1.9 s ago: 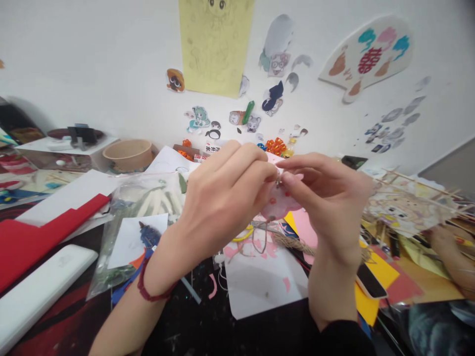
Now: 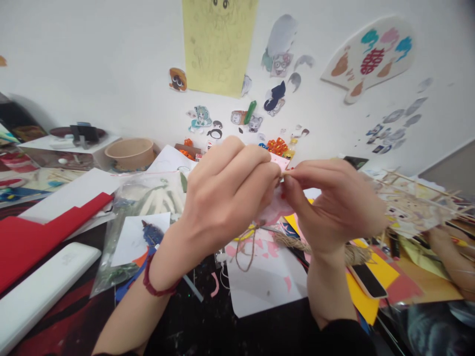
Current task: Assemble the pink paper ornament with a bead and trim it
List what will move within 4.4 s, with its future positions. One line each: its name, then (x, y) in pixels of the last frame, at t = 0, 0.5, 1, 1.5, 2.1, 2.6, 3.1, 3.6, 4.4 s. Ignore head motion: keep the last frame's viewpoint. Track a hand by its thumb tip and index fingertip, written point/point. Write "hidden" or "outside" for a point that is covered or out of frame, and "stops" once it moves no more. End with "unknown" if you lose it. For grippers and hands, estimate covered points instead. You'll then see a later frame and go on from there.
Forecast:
pink paper flower ornament with bead and twine: (276, 204) (276, 210) (276, 210) (283, 186) (287, 207) (283, 219) (284, 205) (292, 199) (283, 202)
left hand: (276, 172)/(275, 185) (273, 170)/(279, 189) (273, 169)/(282, 186) (273, 167)/(277, 185) (278, 179)/(289, 174) (281, 186)/(275, 194) (287, 187)/(279, 187) (282, 178)/(276, 183) (277, 183)/(273, 195)
right hand: (285, 181)/(284, 178) (285, 178)/(274, 186) (281, 176)/(271, 195) (275, 179)/(281, 162) (281, 182)/(281, 165) (276, 198)/(273, 171) (283, 193)/(282, 192) (284, 186)/(291, 171) (281, 191)/(277, 194)

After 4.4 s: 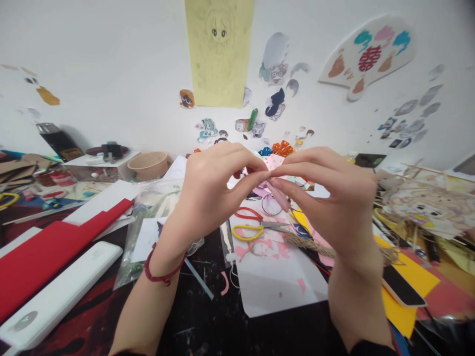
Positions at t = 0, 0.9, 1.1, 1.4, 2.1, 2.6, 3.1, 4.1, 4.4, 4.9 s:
pink paper flower ornament with bead and twine: (276, 186) (277, 171) (277, 170) (277, 169) (279, 172) (273, 179) (263, 191) (196, 234) (195, 237) (196, 241)
blue hot glue gun: (159, 231) (159, 231) (159, 231) (159, 231) (159, 231) (159, 231) (159, 231) (170, 251) (174, 252) (130, 260)
left hand: (269, 168)/(267, 180) (279, 173)/(271, 174) (274, 175)/(265, 179) (265, 170)/(264, 179) (272, 170)/(271, 180) (269, 167)/(269, 178) (183, 199)/(178, 217) (164, 271)/(163, 250) (165, 273)/(167, 252) (126, 284)/(142, 271)
right hand: (274, 178)/(271, 180) (284, 184)/(271, 186) (280, 186)/(270, 190) (278, 181)/(274, 183) (278, 183)/(278, 185) (278, 173)/(271, 182) (265, 179)/(266, 180) (203, 234)/(199, 233) (200, 234)/(200, 236) (197, 239)/(198, 238)

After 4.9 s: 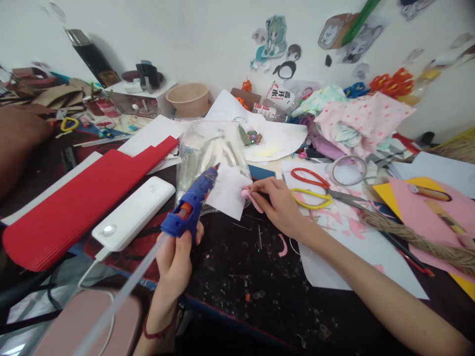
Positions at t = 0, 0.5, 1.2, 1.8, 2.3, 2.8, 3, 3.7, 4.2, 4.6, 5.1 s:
pink paper flower ornament with bead and twine: (250, 196) (259, 201) (259, 204) (258, 204) (258, 205) (259, 206) stops
blue hot glue gun: (190, 204) (207, 221) (205, 224) (203, 224) (200, 223) (202, 226) stops
left hand: (187, 227)/(199, 216) (196, 236)/(213, 228) (197, 236)/(210, 221) (196, 237)/(207, 225) (193, 236)/(207, 224) (197, 238)/(201, 220) (195, 238)/(203, 228) (195, 236)/(205, 222) (193, 236)/(205, 222) (191, 237)/(203, 223) (197, 239)/(202, 225)
right hand: (253, 194)/(251, 193) (262, 195)/(263, 195) (263, 198)/(262, 198) (264, 199)/(262, 199) (263, 198)/(261, 198) (264, 199)/(263, 199) (263, 199)/(263, 200) stops

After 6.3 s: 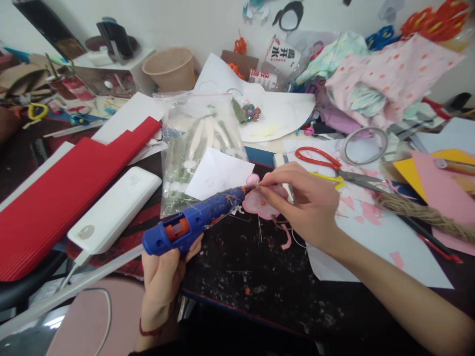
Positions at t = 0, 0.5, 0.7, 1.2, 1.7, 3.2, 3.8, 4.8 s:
blue hot glue gun: (188, 222) (188, 224) (183, 223) (183, 225) (184, 228) (183, 225) (183, 227) (186, 234)

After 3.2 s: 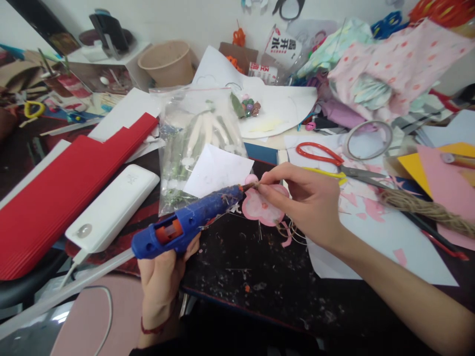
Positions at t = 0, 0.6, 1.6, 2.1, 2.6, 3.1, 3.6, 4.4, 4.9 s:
pink paper flower ornament with bead and twine: (262, 203) (260, 204) (261, 205) (261, 207) (278, 193) hidden hidden hidden hidden
blue hot glue gun: (181, 223) (181, 225) (185, 232) (184, 234) (203, 213) (217, 199) stops
left hand: (171, 248)/(186, 226) (174, 245)/(181, 225) (176, 245)/(175, 225) (173, 247)/(174, 227) unknown
right hand: (258, 188)/(259, 188) (258, 190)/(259, 190) (258, 189)/(258, 189) (254, 196)/(256, 190) (274, 181)/(278, 170) unknown

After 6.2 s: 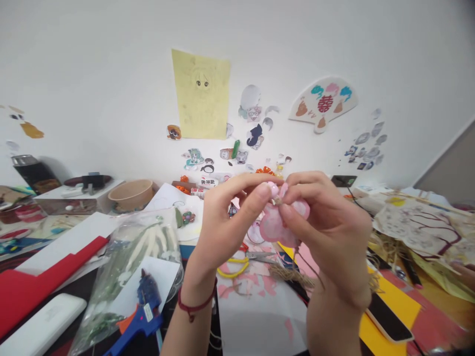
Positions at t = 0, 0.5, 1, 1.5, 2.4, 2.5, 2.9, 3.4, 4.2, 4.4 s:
pink paper flower ornament with bead and twine: (281, 216) (273, 204) (275, 207) (275, 206) (271, 207) (271, 206) (271, 208) stops
left hand: (271, 185)/(286, 186) (271, 186)/(266, 184) (276, 193)/(265, 189) (272, 188)/(263, 185) (273, 184)/(260, 187) (272, 184)/(260, 186) (272, 182)/(260, 185) (270, 180)/(258, 183) stops
right hand: (278, 204)/(282, 207) (277, 198)/(281, 190) (290, 193)/(286, 193) (284, 193)/(286, 190) (284, 197)/(318, 164) (277, 199)/(314, 164) (284, 197)/(293, 177) (283, 194)/(277, 184) (283, 194)/(277, 187) (278, 196)/(271, 187)

